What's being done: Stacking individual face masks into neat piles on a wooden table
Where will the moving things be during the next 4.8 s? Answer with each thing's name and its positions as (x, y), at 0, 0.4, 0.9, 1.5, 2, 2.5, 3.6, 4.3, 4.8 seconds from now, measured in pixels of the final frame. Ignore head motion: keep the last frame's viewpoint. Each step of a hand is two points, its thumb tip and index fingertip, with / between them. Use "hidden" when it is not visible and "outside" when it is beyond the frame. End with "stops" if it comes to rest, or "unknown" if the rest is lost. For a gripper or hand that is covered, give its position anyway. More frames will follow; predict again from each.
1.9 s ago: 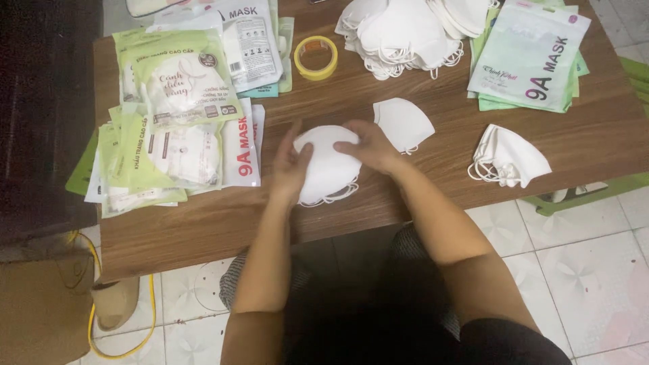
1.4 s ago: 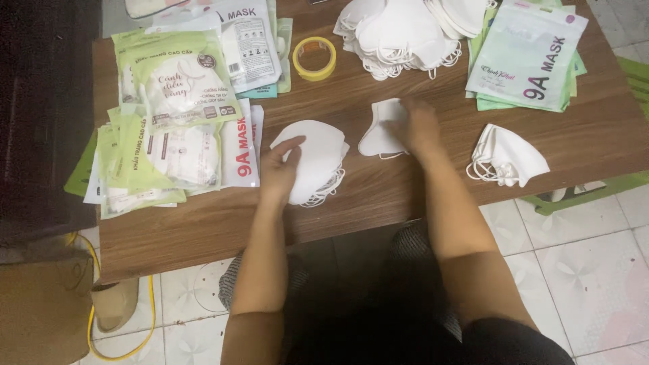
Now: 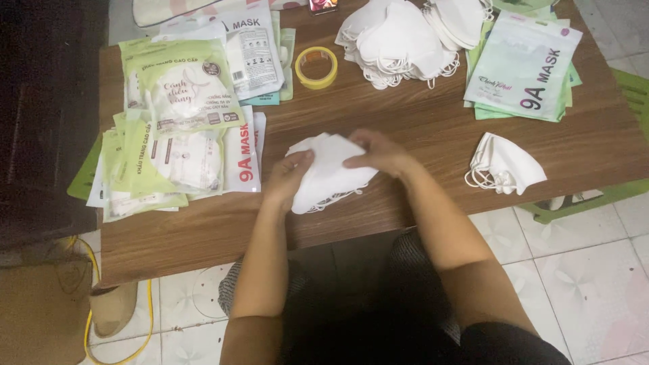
stack of white face masks: (322, 176) (322, 178) (324, 176) (314, 176) (324, 177) (281, 149) (321, 177) stops
stack of white face masks: hidden hidden hidden hidden hidden (315, 184) (389, 139) (398, 132) (398, 132)
white face mask: (335, 168) (330, 174) (330, 171) (354, 161) (332, 177) hidden hidden hidden hidden
left hand: (309, 154)/(310, 155) (308, 157)/(304, 159) (306, 157)/(306, 158) (305, 157)/(307, 159) (317, 159)/(314, 160) (257, 144)/(260, 139) (307, 165)/(293, 141) (308, 165)/(315, 153) (310, 165)/(318, 154)
right hand: (343, 165)/(347, 146) (335, 164)/(341, 150) (337, 156)/(344, 146) (361, 146)/(364, 134) (332, 161)/(337, 153) (333, 158)/(330, 152) (392, 127)/(397, 107) (399, 138)/(420, 114) (408, 131)/(418, 103)

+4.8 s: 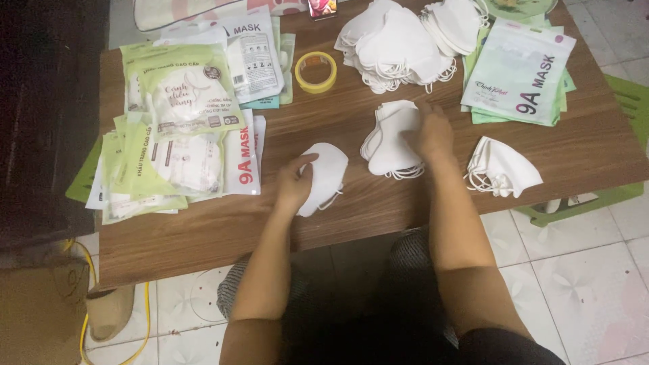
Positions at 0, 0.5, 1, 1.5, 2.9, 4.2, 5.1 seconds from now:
white face mask: (398, 137) (339, 167) (319, 170) (320, 170) hidden hidden hidden
white face mask: hidden (403, 133) (403, 133) (398, 137) (327, 172) (324, 172) hidden
white face mask: hidden hidden hidden hidden (409, 136) (395, 148) (341, 168)
left hand: (308, 168)/(317, 157) (308, 154)/(308, 151) (298, 158)/(300, 155) (298, 158)/(301, 154) (306, 160)/(311, 160) stops
right hand: (406, 134)/(416, 106) (346, 151)/(347, 140) (400, 146)/(411, 118) (397, 146)/(416, 115) (346, 151)/(347, 141) (392, 150)/(407, 131) (342, 169)/(346, 152)

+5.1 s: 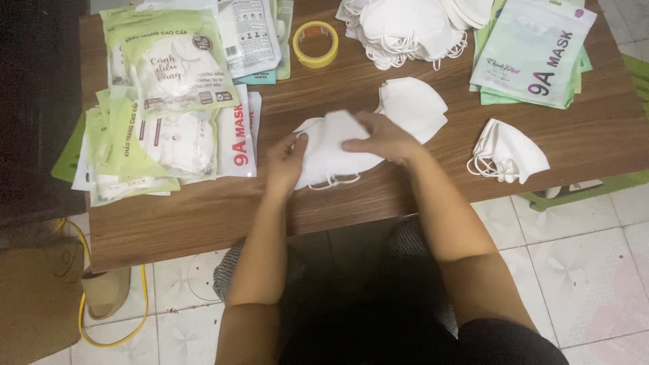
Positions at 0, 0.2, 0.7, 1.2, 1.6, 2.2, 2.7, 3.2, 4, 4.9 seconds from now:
white face mask: (343, 146) (335, 159) (331, 158) (328, 153) (329, 152) (320, 150) hidden hidden hidden hidden
white face mask: (414, 108) (414, 108) (414, 108) (414, 108) (414, 108) (389, 111) (333, 158) (327, 155) (328, 157) hidden
white face mask: hidden hidden hidden hidden hidden hidden (411, 106) (411, 106) (397, 110) (345, 146)
right hand: (344, 147)/(349, 128) (338, 143)/(343, 131) (335, 135)/(342, 132) (370, 116)/(378, 106) (403, 120)/(423, 95) (409, 97)/(411, 90) (345, 136)/(345, 129) (380, 108)/(381, 100) (404, 114)/(427, 86) (362, 124)/(360, 121)

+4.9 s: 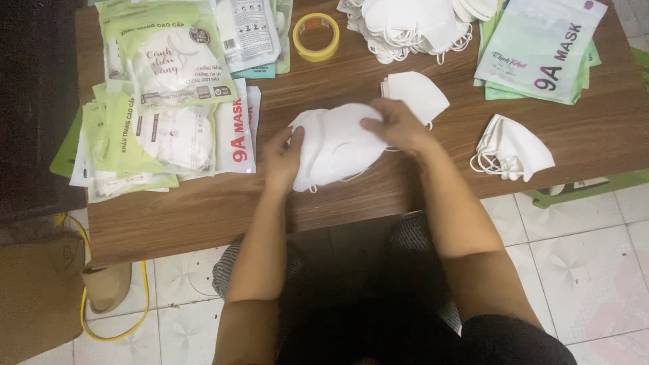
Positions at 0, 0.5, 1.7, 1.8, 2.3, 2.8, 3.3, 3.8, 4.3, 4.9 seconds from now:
stack of white face masks: (312, 152) (326, 149) (322, 151) stops
white face mask: (347, 142) (329, 149) (323, 151) (321, 151) (319, 151) hidden hidden hidden hidden hidden
white face mask: (417, 97) (417, 97) (417, 97) (417, 97) (389, 110) (330, 158) (318, 151) stops
left hand: (297, 131)/(301, 131) (300, 130)/(305, 131) (306, 140)/(308, 129) (308, 140)/(311, 130) (311, 133)/(312, 128) (312, 134)/(310, 133) (307, 133)/(307, 133) stops
right hand: (364, 120)/(362, 116) (356, 122)/(359, 110) (397, 117)/(426, 83) (397, 117)/(425, 84) (393, 114)/(403, 90) (329, 156)/(333, 126) (395, 108)/(398, 97) (403, 115)/(427, 82) (399, 120)/(426, 93) (399, 121)/(424, 91)

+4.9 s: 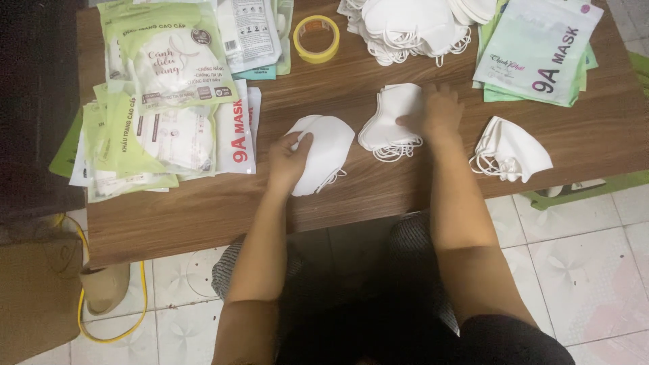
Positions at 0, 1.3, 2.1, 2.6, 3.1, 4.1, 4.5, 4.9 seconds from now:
white face mask: (394, 118) (394, 118) (360, 144) (330, 159) (325, 154) (324, 155) hidden hidden
white face mask: hidden hidden hidden (400, 114) (400, 114) (389, 116) (364, 137) (332, 154)
right hand: (399, 122)/(423, 93) (401, 121)/(424, 89) (370, 116)/(373, 107) (339, 130)/(340, 124) (390, 117)/(410, 88) (412, 88)/(415, 87) (381, 108)/(381, 100) (346, 126)/(346, 124)

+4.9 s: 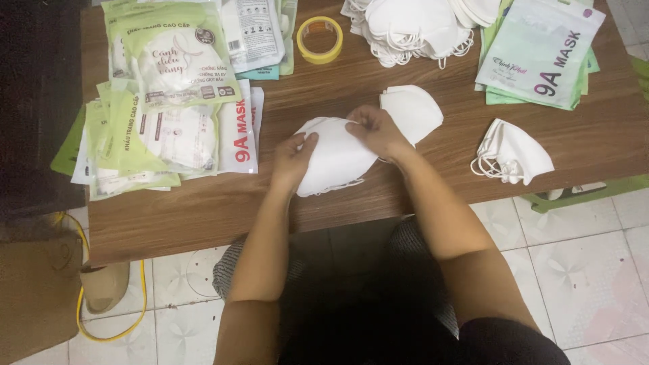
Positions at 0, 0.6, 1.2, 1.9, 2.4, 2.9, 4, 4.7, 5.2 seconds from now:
white face mask: (413, 112) (413, 112) (413, 112) (391, 118) (386, 107) (338, 154) (332, 156) stops
right hand: (349, 128)/(349, 126) (374, 110)/(375, 104) (398, 123)/(418, 93) (413, 95)/(414, 89) (412, 88)/(413, 82) (353, 128)/(352, 123) (398, 120)/(417, 92) (395, 123)/(424, 94) (396, 123)/(421, 100)

